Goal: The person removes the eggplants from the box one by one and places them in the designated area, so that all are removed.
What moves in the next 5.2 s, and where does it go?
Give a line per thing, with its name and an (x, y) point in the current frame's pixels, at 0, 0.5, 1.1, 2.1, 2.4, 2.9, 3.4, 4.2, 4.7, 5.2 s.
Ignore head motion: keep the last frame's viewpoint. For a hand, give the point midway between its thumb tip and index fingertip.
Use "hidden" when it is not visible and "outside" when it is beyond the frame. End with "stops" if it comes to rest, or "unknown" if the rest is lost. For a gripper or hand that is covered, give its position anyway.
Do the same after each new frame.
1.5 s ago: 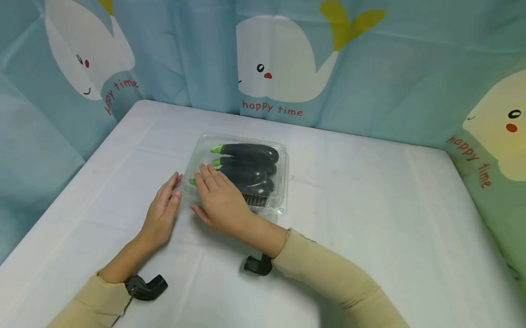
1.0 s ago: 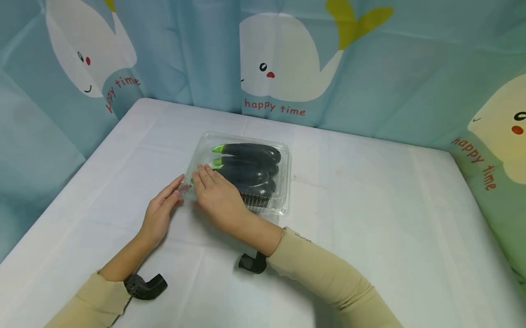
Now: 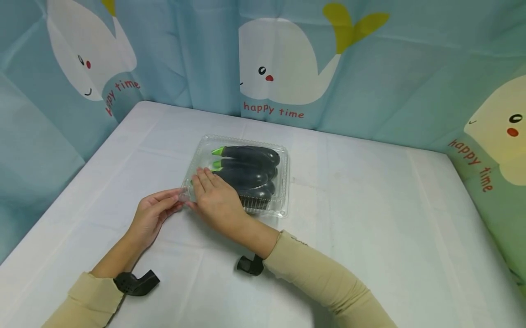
clear plastic box lid: (238, 170) (238, 170) (238, 170) (238, 168) (238, 168) (237, 167) (237, 167) (236, 162) (236, 159) (237, 156)
right hand: (201, 189) (199, 188) (199, 186) (229, 188) (247, 193) (266, 191) (273, 193) (277, 190) stops

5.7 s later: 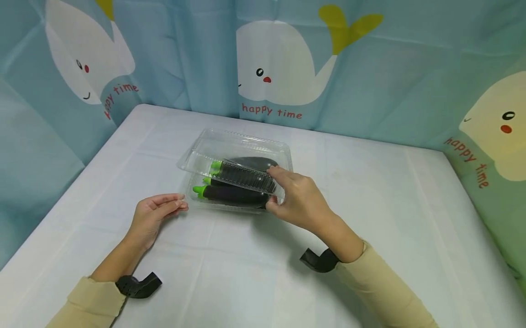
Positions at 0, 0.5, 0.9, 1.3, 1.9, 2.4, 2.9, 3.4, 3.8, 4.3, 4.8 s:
clear plastic box lid: (237, 156) (235, 161) (236, 162) (235, 162) (236, 161) (236, 151) (241, 139) (243, 129) (248, 122) (252, 112) (254, 107)
left hand: (192, 200) (194, 199) (194, 194) stops
right hand: (281, 184) (278, 187) (277, 188) (276, 188) (273, 190) (280, 173) (290, 150) (295, 135) (297, 131) (300, 123) (302, 126)

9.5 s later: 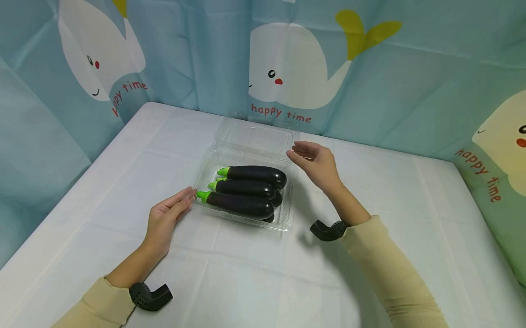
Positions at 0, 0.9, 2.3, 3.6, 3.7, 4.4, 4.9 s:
dark purple eggplant: (254, 174) (254, 174) (256, 170) (278, 165) (279, 165) (297, 168) (306, 171)
right hand: (302, 149) (279, 164) (274, 168) (297, 167) (299, 168) (317, 170) (326, 173)

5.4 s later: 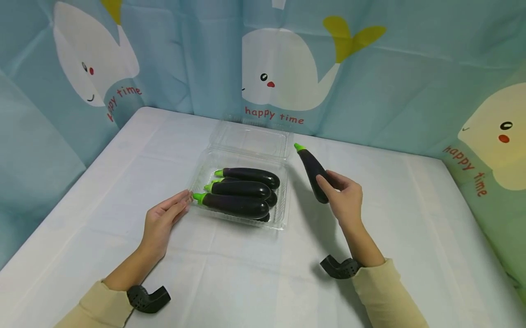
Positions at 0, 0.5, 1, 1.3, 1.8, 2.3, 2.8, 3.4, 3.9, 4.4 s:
dark purple eggplant: (314, 171) (314, 180) (310, 184) (308, 185) stops
right hand: (332, 175) (330, 180) (325, 185) (321, 186) (319, 188) (321, 187) (323, 178) (309, 167) (297, 164) (281, 168)

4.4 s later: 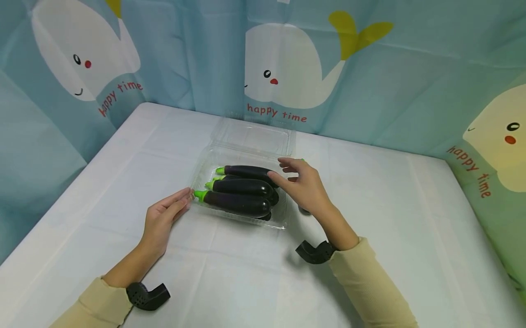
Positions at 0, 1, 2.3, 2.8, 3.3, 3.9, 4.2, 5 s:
dark purple eggplant: (242, 186) (241, 185) (252, 176) (265, 172) (279, 169) (292, 167) (300, 168) (322, 171)
right hand: (284, 167) (263, 180) (274, 174) (288, 172) (302, 169) (317, 168) (326, 170) (346, 175)

